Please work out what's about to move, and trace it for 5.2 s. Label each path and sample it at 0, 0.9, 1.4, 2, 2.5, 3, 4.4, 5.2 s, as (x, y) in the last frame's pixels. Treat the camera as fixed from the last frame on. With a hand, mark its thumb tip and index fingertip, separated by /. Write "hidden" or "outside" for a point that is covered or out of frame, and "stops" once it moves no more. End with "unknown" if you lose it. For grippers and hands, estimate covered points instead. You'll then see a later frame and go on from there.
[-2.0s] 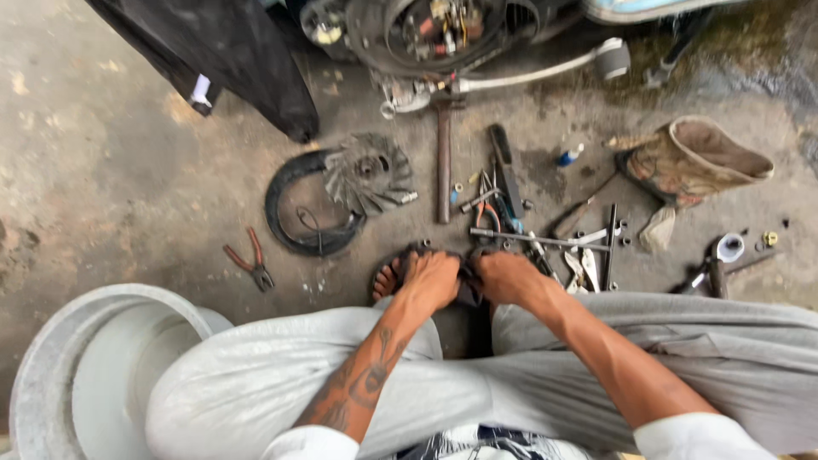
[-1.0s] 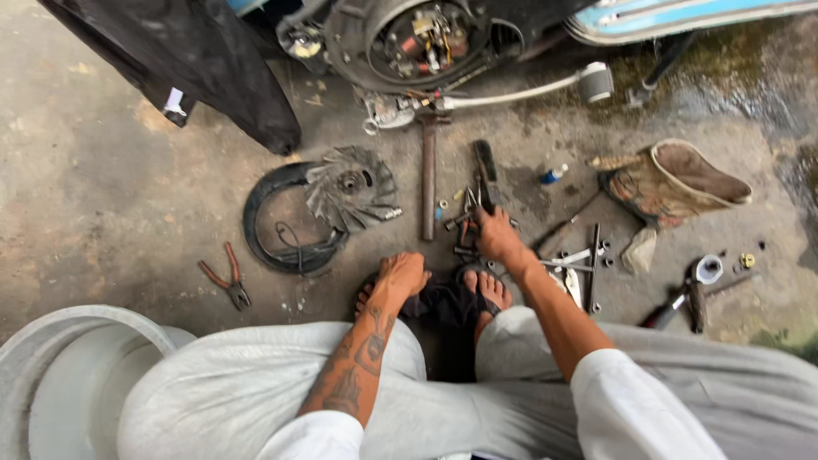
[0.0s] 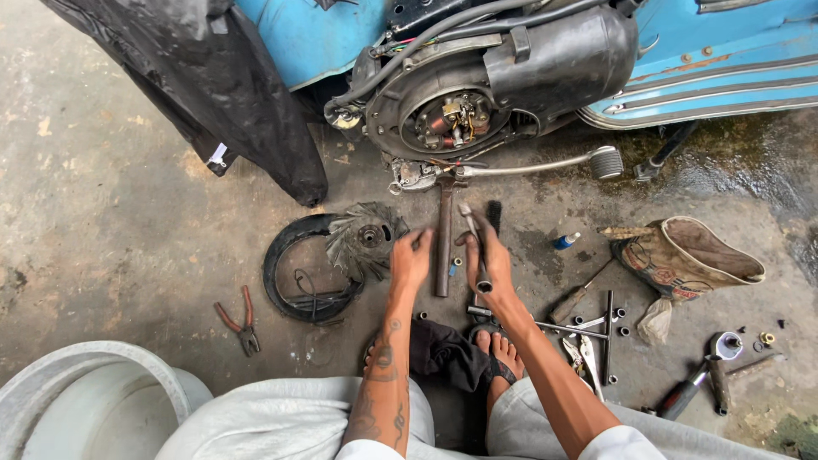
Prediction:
Y-shaped socket wrench: (479, 249) (466, 270) (446, 332) (461, 231) (465, 194) (459, 182) (471, 179) (466, 177)
small silver hex nut: (423, 316) (423, 316) (423, 310) (434, 234) (447, 141) (449, 133) (449, 126) (444, 121)
left hand: (432, 232)/(430, 234) (431, 268)/(420, 272) (433, 309)/(420, 312) (454, 190)/(452, 183) (456, 162)/(456, 159) (454, 152)/(454, 148) (455, 140)/(462, 147) (455, 136)/(468, 140)
right hand: (471, 239)/(472, 213) (453, 282)/(447, 279) (434, 327)/(426, 326) (452, 218)/(455, 195) (465, 191)/(467, 174) (463, 181)/(465, 158) (469, 171)/(467, 159) (467, 167)/(463, 158)

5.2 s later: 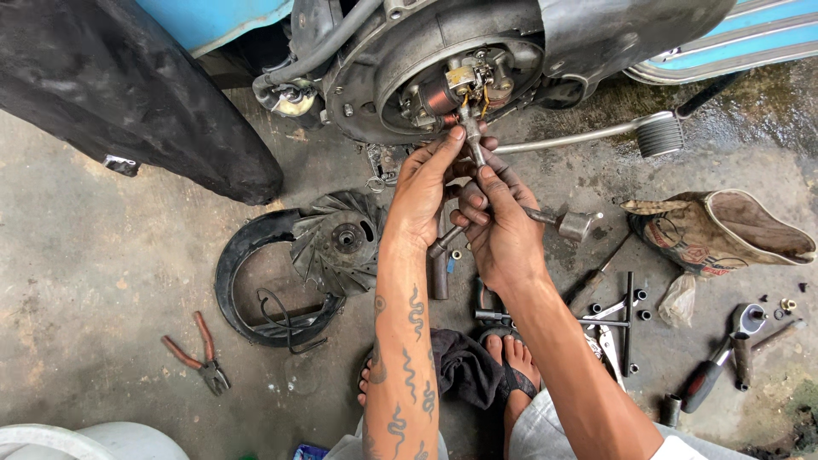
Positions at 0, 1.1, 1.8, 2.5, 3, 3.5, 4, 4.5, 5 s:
Y-shaped socket wrench: (495, 199) (508, 218) (509, 210) (501, 203) (514, 203) (504, 240) (501, 259) stops
left hand: (468, 127)/(485, 128) (465, 107)/(479, 121) (456, 113)/(479, 120) (456, 118)/(476, 121) (464, 123)/(477, 125) (458, 121)/(472, 123) (459, 121)/(466, 131) (456, 122)/(460, 134) (458, 136)/(457, 127)
right hand: (484, 168)/(474, 151) (493, 187)/(492, 159) (501, 182)/(500, 154) (485, 175)/(486, 148) (497, 172)/(489, 150) (505, 230)/(512, 209) (501, 183)/(503, 166) (467, 123)/(470, 114) (469, 128)/(471, 118)

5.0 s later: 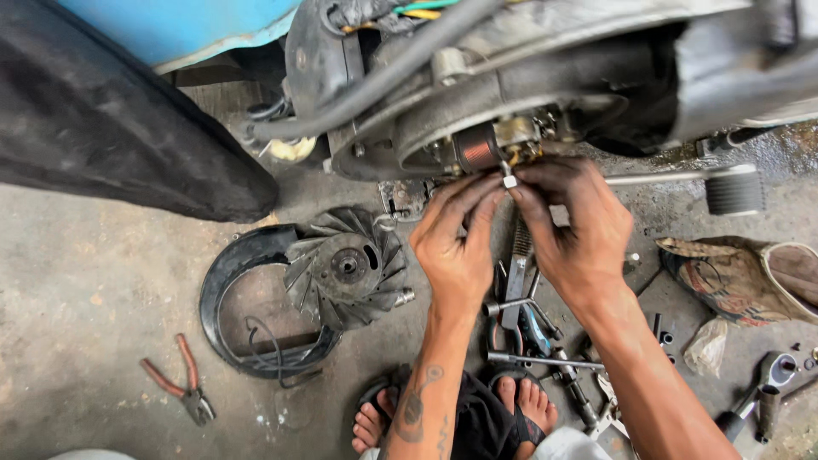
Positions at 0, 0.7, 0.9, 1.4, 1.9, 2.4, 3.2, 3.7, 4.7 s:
small silver hex nut: (510, 181) (512, 180) (511, 180) (514, 181) (513, 179) (511, 175) (522, 181) (529, 172) (523, 184)
left hand: (499, 190)/(501, 181) (501, 190)/(499, 182) (501, 181)/(502, 181) (501, 183)/(504, 177) (493, 187)/(503, 180) (483, 189)/(492, 174) (509, 188)/(509, 176) (518, 186)/(516, 172) (459, 205)/(465, 187)
right hand: (515, 183)/(519, 171) (525, 183)/(530, 184) (520, 178)/(527, 182) (522, 189)/(530, 181) (507, 191)/(534, 176) (498, 189)/(518, 201) (517, 190)/(509, 186) (550, 168)/(522, 170) (523, 165)/(489, 191)

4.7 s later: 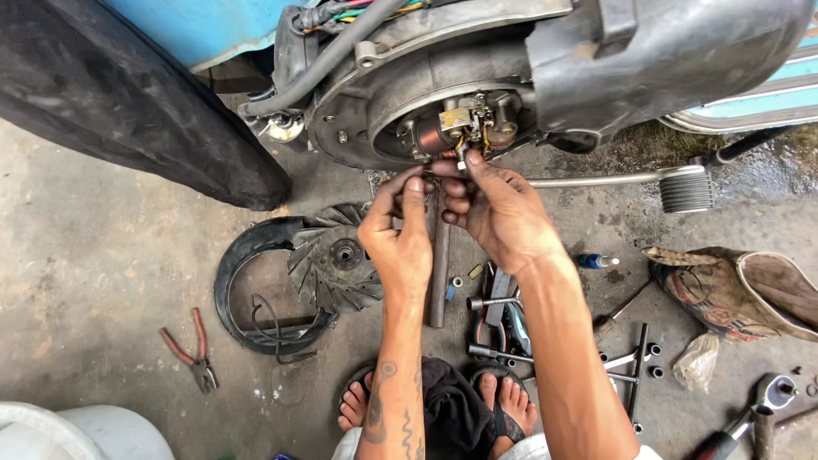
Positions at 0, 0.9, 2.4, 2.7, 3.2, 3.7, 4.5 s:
left hand: (415, 184)/(419, 168) (454, 188)/(462, 170) (452, 181)/(455, 181) (452, 176)/(455, 179) (451, 176)/(456, 180) (458, 172)/(460, 180) (456, 173)/(457, 174)
right hand: (467, 151)/(442, 173) (450, 182)/(440, 209) (456, 165)/(462, 178) (463, 164)/(467, 175) (463, 166)/(465, 179) (463, 164)/(464, 177) (462, 160)/(458, 186)

